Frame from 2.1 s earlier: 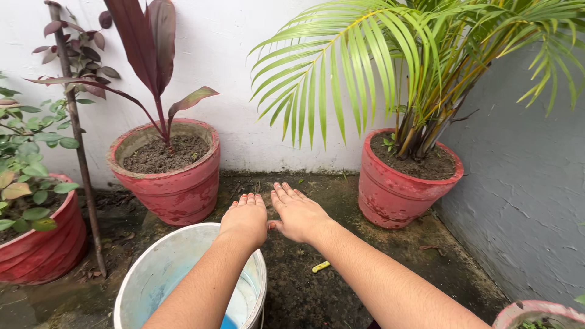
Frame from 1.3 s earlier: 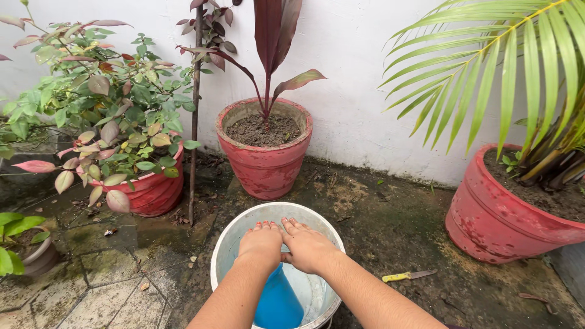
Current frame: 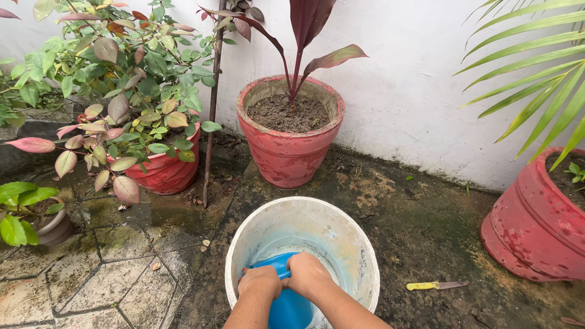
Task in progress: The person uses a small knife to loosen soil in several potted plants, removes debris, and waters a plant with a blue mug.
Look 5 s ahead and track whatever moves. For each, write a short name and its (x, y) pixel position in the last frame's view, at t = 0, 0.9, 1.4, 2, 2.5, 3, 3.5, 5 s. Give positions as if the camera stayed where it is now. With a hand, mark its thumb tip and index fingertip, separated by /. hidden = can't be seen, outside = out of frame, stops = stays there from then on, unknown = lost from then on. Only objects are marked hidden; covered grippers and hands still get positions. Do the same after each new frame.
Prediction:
blue plastic mug: (285, 297) (316, 247) (373, 218) (467, 213) (539, 196) (564, 189) (564, 186) (575, 188)
left hand: (273, 293)/(267, 286) (321, 256)/(305, 249) (398, 215)/(384, 206) (525, 214)/(507, 201) outside outside outside outside
right hand: (281, 290)/(293, 279) (340, 261)/(353, 251) (423, 228)/(433, 220) (536, 220)/(554, 206) (579, 210)/outside outside outside outside

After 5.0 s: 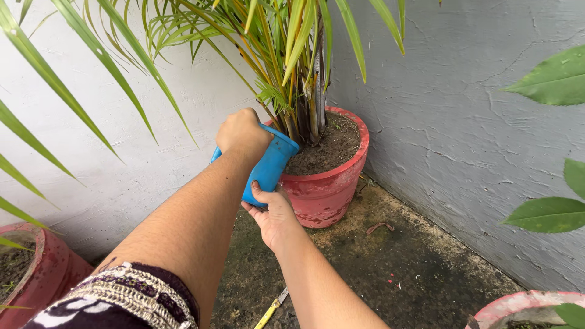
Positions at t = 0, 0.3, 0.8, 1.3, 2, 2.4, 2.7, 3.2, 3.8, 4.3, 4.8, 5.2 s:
blue plastic mug: (265, 166) (269, 163) (278, 160) (281, 157) (285, 153) (287, 154) (290, 152) (296, 150) (266, 144) (259, 137) (255, 138) (249, 141)
left hand: (267, 139)/(254, 128) (265, 135)/(256, 127) (266, 132)/(266, 124) (267, 132)/(268, 126) (270, 136)/(271, 128) (272, 138)/(274, 128) (274, 136)/(276, 126) (283, 137)/(283, 125) (289, 134)/(291, 122) (297, 138)/(295, 120) (291, 136)/(292, 120) (282, 131)/(282, 113)
right hand: (253, 182)/(257, 176) (254, 182)/(257, 173) (259, 178)/(261, 171) (262, 179)/(266, 169) (263, 184)/(257, 186) (265, 184)/(257, 186) (266, 183)/(257, 183) (269, 181)/(258, 178) (271, 172)/(255, 170) unknown

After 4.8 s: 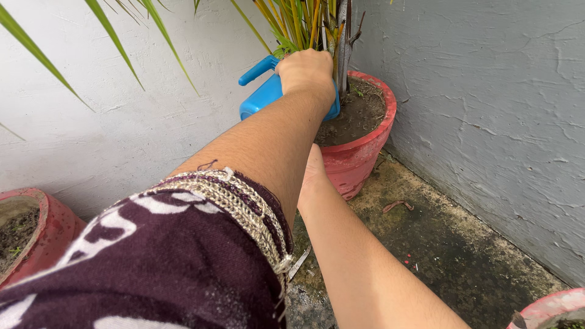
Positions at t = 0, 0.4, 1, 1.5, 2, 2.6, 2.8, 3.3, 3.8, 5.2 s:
blue plastic mug: (272, 96) (269, 100) (297, 123) (286, 136) (276, 171) (233, 192) (195, 218) (125, 318) outside outside
left hand: (315, 96)/(317, 77) (305, 88)/(306, 67) (289, 104)/(270, 84) (262, 124)/(233, 112) (239, 180)/(206, 173) (131, 239)/(87, 235) (28, 307)/outside outside outside outside

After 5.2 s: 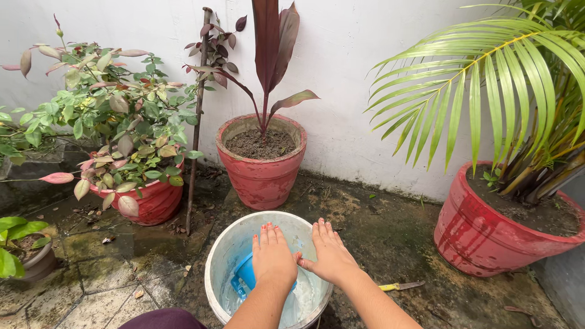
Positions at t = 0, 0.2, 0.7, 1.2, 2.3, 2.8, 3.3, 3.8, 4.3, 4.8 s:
small yellow-handled knife: (399, 286) (399, 286) (399, 286) (399, 286) (399, 286) (399, 286) (405, 270) (410, 262) (469, 237) outside
left hand: (299, 254)/(274, 226) (311, 243)/(287, 215) (356, 225)/(328, 191) (443, 238)/(418, 198) (417, 268)/(401, 244) (399, 278)/(386, 258) (391, 280)/(389, 271) (393, 270)/(395, 270) (443, 238)/(443, 240) (558, 281)/(560, 283)
right hand: (298, 262)/(318, 222) (311, 249)/(330, 211) (355, 230)/(374, 191) (438, 241)/(458, 207) (418, 273)/(420, 256) (403, 280)/(406, 264) (407, 277)/(402, 269) (414, 269)/(410, 262) (472, 248)/(472, 247) outside

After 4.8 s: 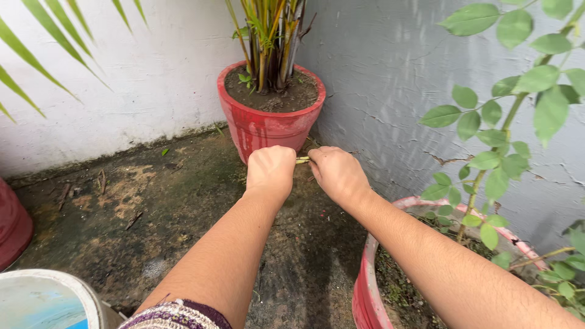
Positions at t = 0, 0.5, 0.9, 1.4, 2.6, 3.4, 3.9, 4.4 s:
small yellow-handled knife: (303, 160) (360, 174) (377, 195) (414, 232) (427, 266) (430, 297) (427, 319) (410, 319)
left hand: (278, 167)/(281, 168) (341, 180)/(343, 181) (357, 203)/(359, 205) (396, 244)/(398, 245) (411, 262)/(412, 263) (418, 294)/(420, 296) (385, 291)/(388, 293) (379, 313)/(376, 302)
right hand: (313, 165)/(315, 160) (380, 182)/(382, 178) (400, 207)/(402, 202) (446, 251)/(450, 247) (441, 275)/(443, 261) (449, 321)/(453, 316) outside outside/(430, 322)

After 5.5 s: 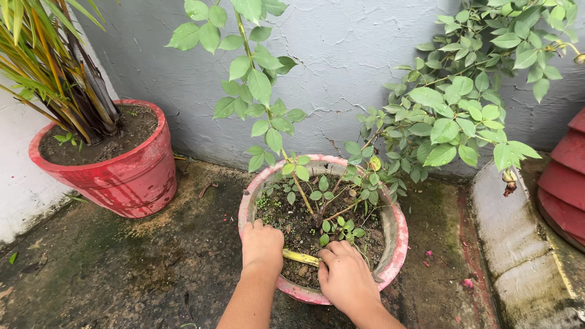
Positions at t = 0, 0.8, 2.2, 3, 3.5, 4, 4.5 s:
left hand: (271, 247)/(272, 246) (274, 247)/(273, 246) (274, 239)/(281, 233) (253, 221)/(258, 214) (267, 235)/(271, 228) (217, 216)/(212, 213) (275, 237)/(269, 225)

